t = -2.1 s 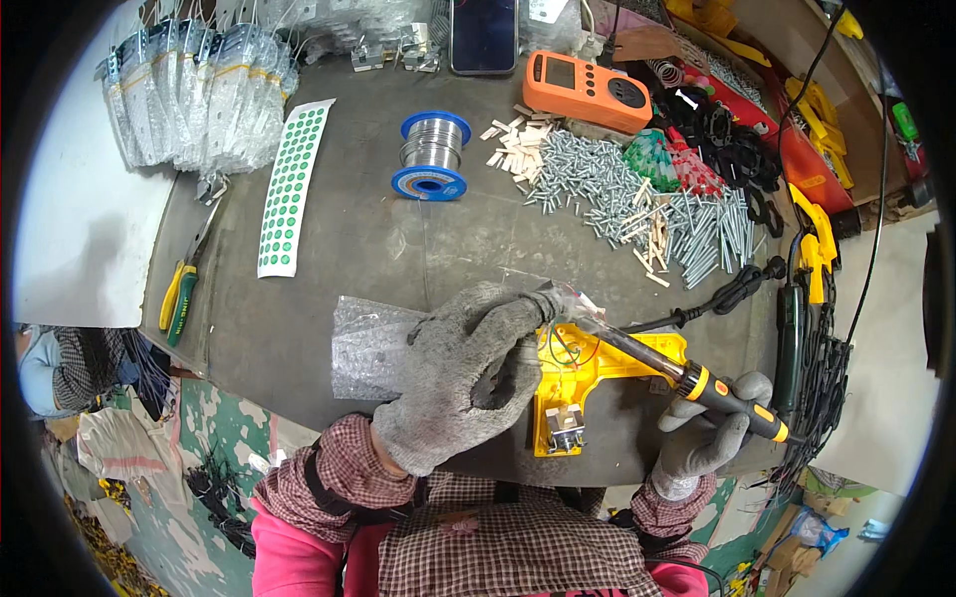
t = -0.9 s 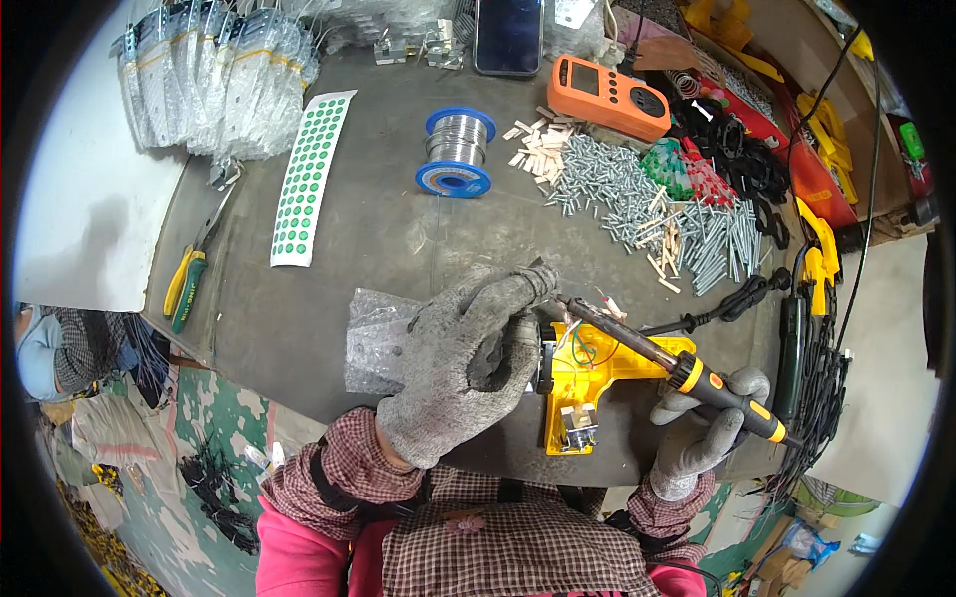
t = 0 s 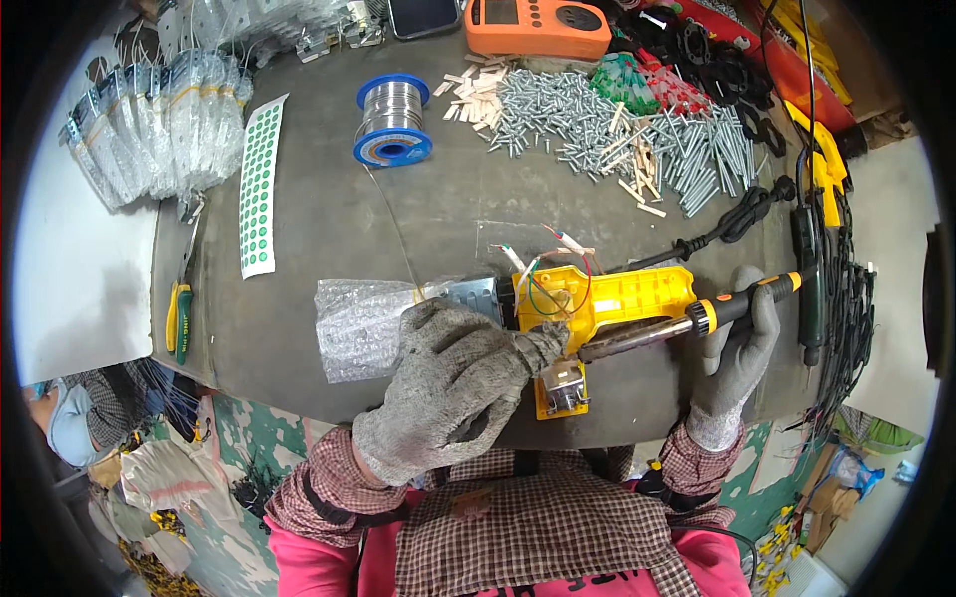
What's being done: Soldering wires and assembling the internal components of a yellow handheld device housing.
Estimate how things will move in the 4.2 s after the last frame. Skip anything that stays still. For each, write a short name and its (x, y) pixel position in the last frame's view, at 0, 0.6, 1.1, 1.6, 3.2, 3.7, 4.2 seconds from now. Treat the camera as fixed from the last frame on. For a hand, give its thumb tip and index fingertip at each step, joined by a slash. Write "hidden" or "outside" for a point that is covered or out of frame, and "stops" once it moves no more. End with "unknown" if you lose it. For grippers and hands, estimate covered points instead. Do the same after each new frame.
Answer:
black and orange soldering iron: (702, 315) (694, 312) (691, 309) (683, 313) (682, 321) (701, 326) (697, 329)
left hand: (502, 367)/(546, 339) (509, 371)/(564, 333) (513, 369)/(561, 338) (475, 325)/(490, 313) (492, 372)/(537, 331) (504, 373)/(560, 334) (500, 383)/(569, 341)
right hand: (768, 293)/(735, 272) (743, 284)/(717, 271) (751, 277)/(718, 264) (748, 279)/(711, 276) (744, 280)/(709, 291) (765, 294)/(730, 297) (764, 293)/(726, 298)

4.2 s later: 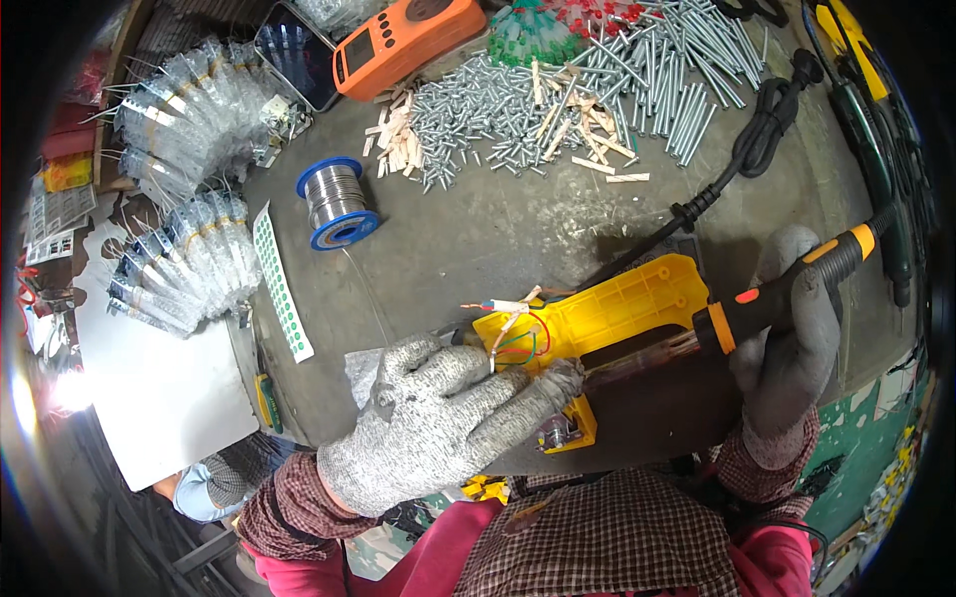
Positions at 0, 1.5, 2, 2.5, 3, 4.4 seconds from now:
black and orange soldering iron: (723, 324) (724, 327) (723, 328) (722, 328) (729, 314) (713, 303)
left hand: (496, 426)/(559, 371) (508, 419)/(565, 361) (508, 415)/(563, 363) (500, 419)/(555, 364) (449, 424)/(460, 402) (501, 419)/(519, 396)
right hand: (811, 250)/(761, 267) (806, 260)/(755, 269) (806, 260)/(756, 269) (800, 263)/(758, 278) (807, 253)/(760, 256) (787, 238)/(738, 247)

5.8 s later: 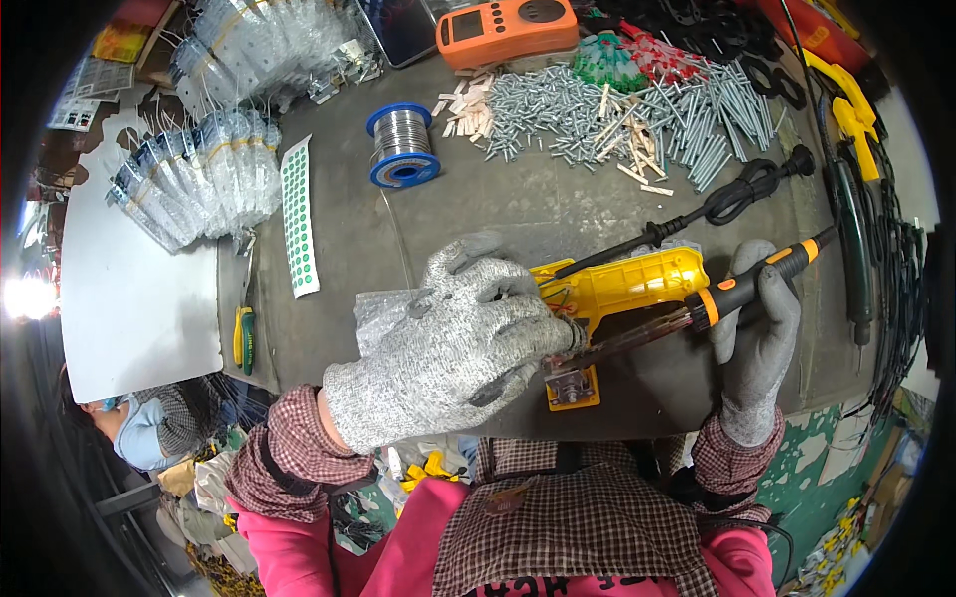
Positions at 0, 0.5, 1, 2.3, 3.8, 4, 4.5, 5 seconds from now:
black and orange soldering iron: (705, 307) (702, 302) (708, 301) (702, 302) (710, 299) (718, 299) (767, 102) (641, 22)
left hand: (525, 364)/(562, 340) (531, 374)/(570, 341) (531, 379)/(578, 348) (533, 372)/(587, 339) (539, 372)/(596, 344) (538, 372)/(595, 341) (541, 372)/(600, 338) (537, 362)/(594, 331)
right hand: (775, 260)/(733, 271) (767, 256)/(727, 266) (772, 259)/(730, 273) (772, 258)/(729, 269) (777, 258)/(734, 269) (784, 256)/(742, 265) (805, 163)/(791, 102) (629, 36)/outside

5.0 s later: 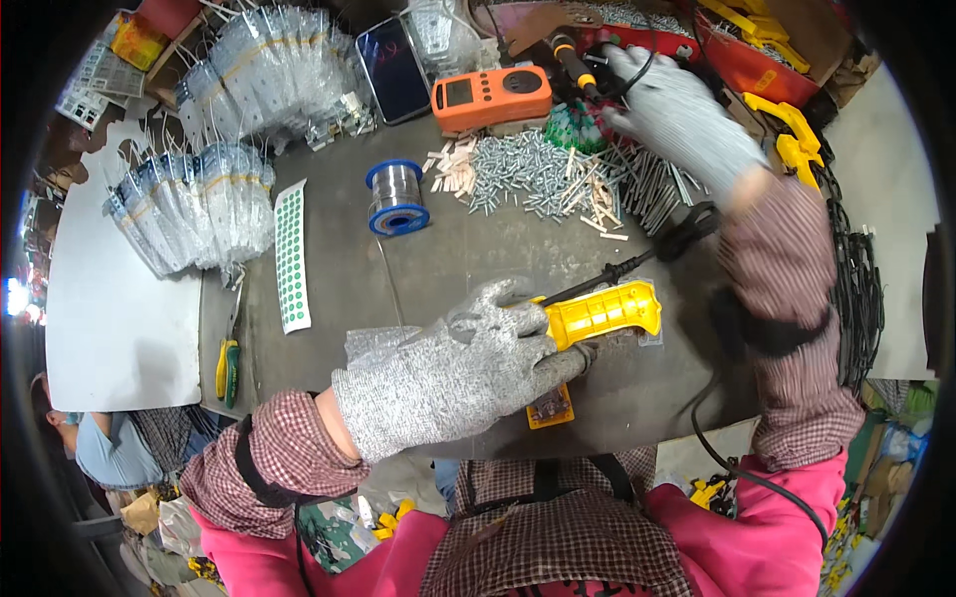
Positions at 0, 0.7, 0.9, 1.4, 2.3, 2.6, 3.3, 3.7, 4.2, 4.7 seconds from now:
yellow device housing with bubble-wrapped metal plate: (559, 324) (564, 326) (566, 328) (565, 326) (555, 332) stops
left hand: (523, 388)/(573, 360) (525, 385)/(578, 359) (527, 392)/(578, 361) (520, 399)/(571, 368) (503, 404)/(530, 397) (504, 401)/(533, 392) (505, 404)/(530, 381) (505, 391)/(506, 376) (506, 391)/(521, 381) (532, 403)/(529, 388)
right hand: (610, 103)/(618, 57) outside/(665, 584) outside/(671, 582) outside/(654, 596) (560, 427)/(552, 375) (559, 430)/(549, 395) (562, 423)/(561, 412) (556, 436)/(554, 423) (557, 433)/(543, 414) (566, 430)/(558, 415)

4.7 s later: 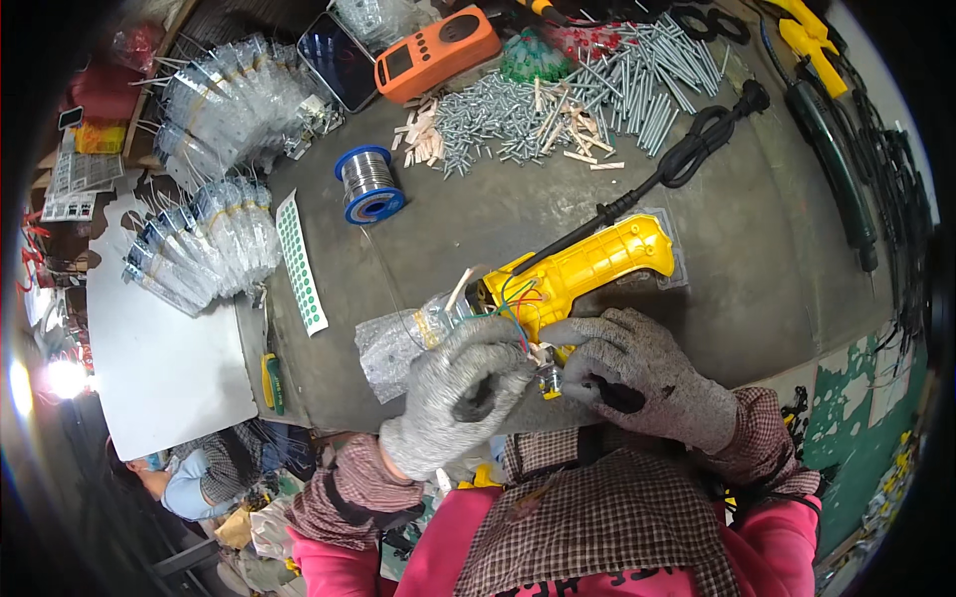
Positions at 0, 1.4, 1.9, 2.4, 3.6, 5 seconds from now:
yellow device housing with bubble-wrapped metal plate: (541, 294) (546, 293) (557, 283) (547, 287) (529, 278) (545, 298)
black power cord with plug: (690, 151) (690, 151) (730, 118) (596, 92) (556, 102) (594, 94)
left hand: (534, 371)/(523, 357) (506, 389)/(512, 348) (556, 396)/(566, 347) (539, 397)/(562, 361) (537, 389)/(515, 374) (512, 357)/(498, 265)
right hand: (584, 393)/(568, 379) (629, 333)/(612, 321) (722, 26)/outside (464, 21)/(457, 23) (445, 12)/(439, 9) (507, 38)/(470, 24)

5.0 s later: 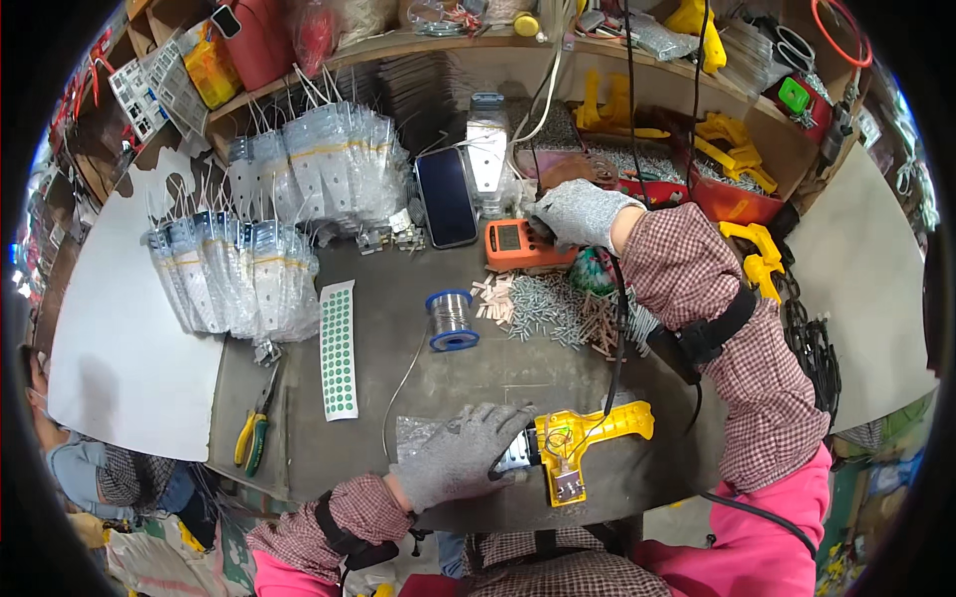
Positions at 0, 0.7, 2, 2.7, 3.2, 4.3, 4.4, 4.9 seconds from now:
yellow device housing with bubble-wrapped metal plate: (562, 436) (567, 435) (584, 423) (563, 430) (552, 430) (540, 441) stops
black power cord with plug: (620, 306) (728, 347) (708, 364) (708, 369) (701, 382) stops
left hand: (527, 475)/(531, 408) (517, 449)/(515, 399) (605, 464)/(615, 424) (561, 431)/(562, 408) (545, 495)/(561, 443) (533, 515)/(539, 478) stops
right hand: (576, 246)/(554, 224) (702, 262)/(708, 250) (643, 427)/(645, 404) (634, 421)/(626, 396) (575, 450)/(550, 430) (736, 227)/(730, 215) (732, 197)/(728, 191) (650, 134)/(646, 118)

